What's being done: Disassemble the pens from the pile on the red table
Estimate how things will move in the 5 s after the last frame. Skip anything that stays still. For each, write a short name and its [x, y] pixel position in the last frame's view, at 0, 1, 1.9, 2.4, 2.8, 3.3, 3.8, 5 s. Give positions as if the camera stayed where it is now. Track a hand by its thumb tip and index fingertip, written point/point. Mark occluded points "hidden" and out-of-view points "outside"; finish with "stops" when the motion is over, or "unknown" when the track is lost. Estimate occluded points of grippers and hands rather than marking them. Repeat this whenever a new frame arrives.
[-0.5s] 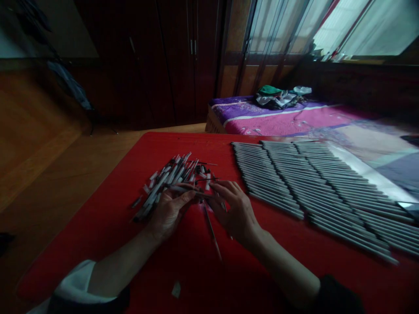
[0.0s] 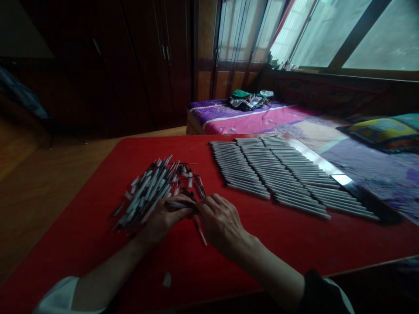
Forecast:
gray pen with black tip: [190, 206] [245, 192] [249, 196] stops
gray pen barrel: hidden hidden hidden [160, 190] [160, 180] [164, 182] [175, 193] [175, 183]
thin pen ink refill: [199, 229] [199, 229] [194, 220] [193, 205] [186, 201] [186, 201] [204, 198] hidden
left hand: [194, 210]/[196, 206] [169, 184]/[171, 180] [159, 195]/[154, 196] [160, 195]/[159, 198] [160, 177]/[160, 175] [160, 178]/[160, 178] [170, 191]/[168, 190] [176, 189]/[178, 187]
right hand: [201, 210]/[197, 213] [253, 195]/[248, 197] [191, 213]/[197, 215] [195, 204]/[195, 208] [186, 203]/[181, 196] [186, 202]/[181, 198] [206, 193]/[194, 188] [195, 189]/[191, 190]

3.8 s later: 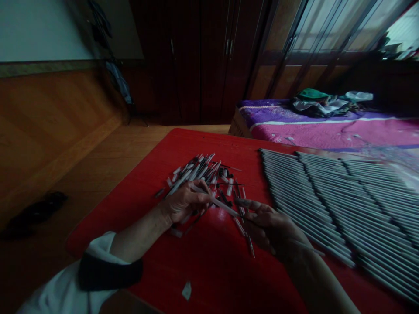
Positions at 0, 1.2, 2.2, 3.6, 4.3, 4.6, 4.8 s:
gray pen barrel: [215, 201] [216, 190] [229, 210] [227, 212] [227, 210] stops
small black pen tip: hidden hidden [253, 198] [245, 202] stops
left hand: [210, 197]/[208, 194] [217, 197]/[219, 195] [225, 221]/[229, 217] [225, 220]/[230, 218] [223, 217]/[227, 215] stops
right hand: [254, 217]/[237, 203] [235, 202]/[229, 200] [256, 197]/[255, 193] [247, 202]/[248, 198] [245, 202]/[245, 199] [246, 201]/[244, 200] [246, 201]/[244, 195]

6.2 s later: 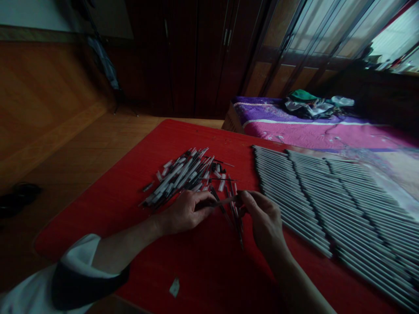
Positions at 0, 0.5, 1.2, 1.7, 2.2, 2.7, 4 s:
gray pen barrel: [218, 203] [218, 204] [217, 203] [208, 183] [204, 181] [207, 181] [205, 184]
left hand: [212, 210]/[219, 208] [212, 210]/[218, 208] [211, 209]/[218, 207] [207, 193]/[212, 188] [205, 188]/[208, 183] [206, 188]/[208, 183] [203, 183]/[196, 176]
right hand: [240, 194]/[236, 196] [239, 197]/[236, 196] [240, 194]/[236, 194] [231, 188]/[227, 185] [226, 199]/[221, 198] [236, 196]/[229, 193] [227, 198]/[223, 192]

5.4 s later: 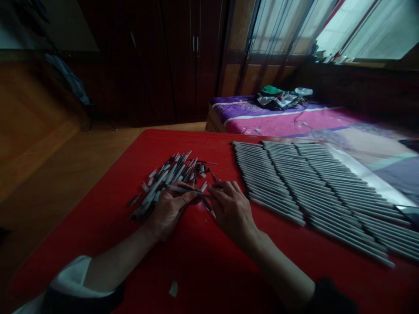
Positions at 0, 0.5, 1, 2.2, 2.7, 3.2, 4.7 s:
gray pen barrel: [195, 192] [241, 225] [352, 251] [346, 257] [340, 242] stops
gray pen barrel: hidden hidden hidden hidden hidden [156, 181] [190, 176]
left hand: [196, 193]/[194, 189] [205, 213]/[204, 189] [203, 205]/[203, 192] [170, 172]/[169, 165] [145, 188]/[146, 187] [160, 187]/[159, 184] [197, 179]/[193, 171]
right hand: [210, 196]/[204, 192] [265, 231]/[256, 232] [381, 267]/[362, 255] [357, 265]/[358, 254] unknown

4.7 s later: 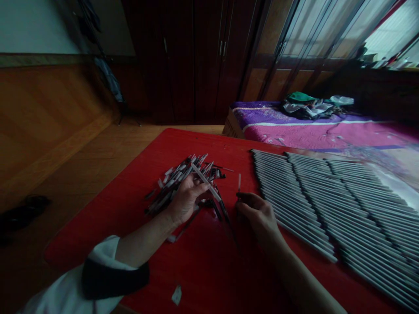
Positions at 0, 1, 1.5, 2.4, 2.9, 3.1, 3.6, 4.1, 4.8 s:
gray pen barrel: [205, 181] [213, 189] [219, 194] [219, 202] [192, 170] [181, 164] [180, 161] [183, 161] [187, 162]
left hand: [211, 185]/[208, 176] [214, 191]/[210, 186] [220, 198]/[217, 191] [224, 207]/[231, 201] [197, 176]/[200, 173] [185, 167]/[187, 166] [183, 165]/[184, 165] [186, 167]/[187, 165] [190, 169]/[190, 167]
right hand: [236, 203]/[235, 198] [260, 191]/[261, 189] [244, 197]/[244, 195] [243, 194]/[243, 184] [234, 184]/[230, 174] [223, 191]/[221, 191] [204, 199]/[203, 201] [211, 206]/[208, 207] [214, 207]/[210, 206]

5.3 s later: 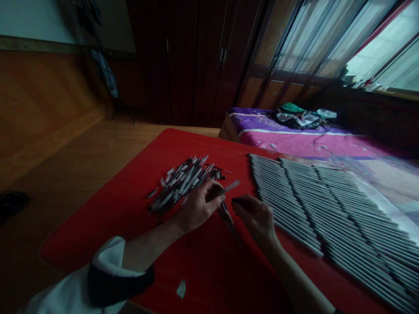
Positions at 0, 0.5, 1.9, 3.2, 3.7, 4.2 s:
gray pen barrel: [223, 191] [225, 197] stops
small black pen tip: [234, 201] [228, 202] [244, 198] stops
left hand: [223, 195]/[224, 191] [229, 202]/[228, 198] [225, 201]/[228, 200] [221, 202]/[227, 200] stops
right hand: [234, 202]/[233, 202] [231, 206]/[227, 205] [249, 200]/[243, 198] [244, 199]/[241, 203] stops

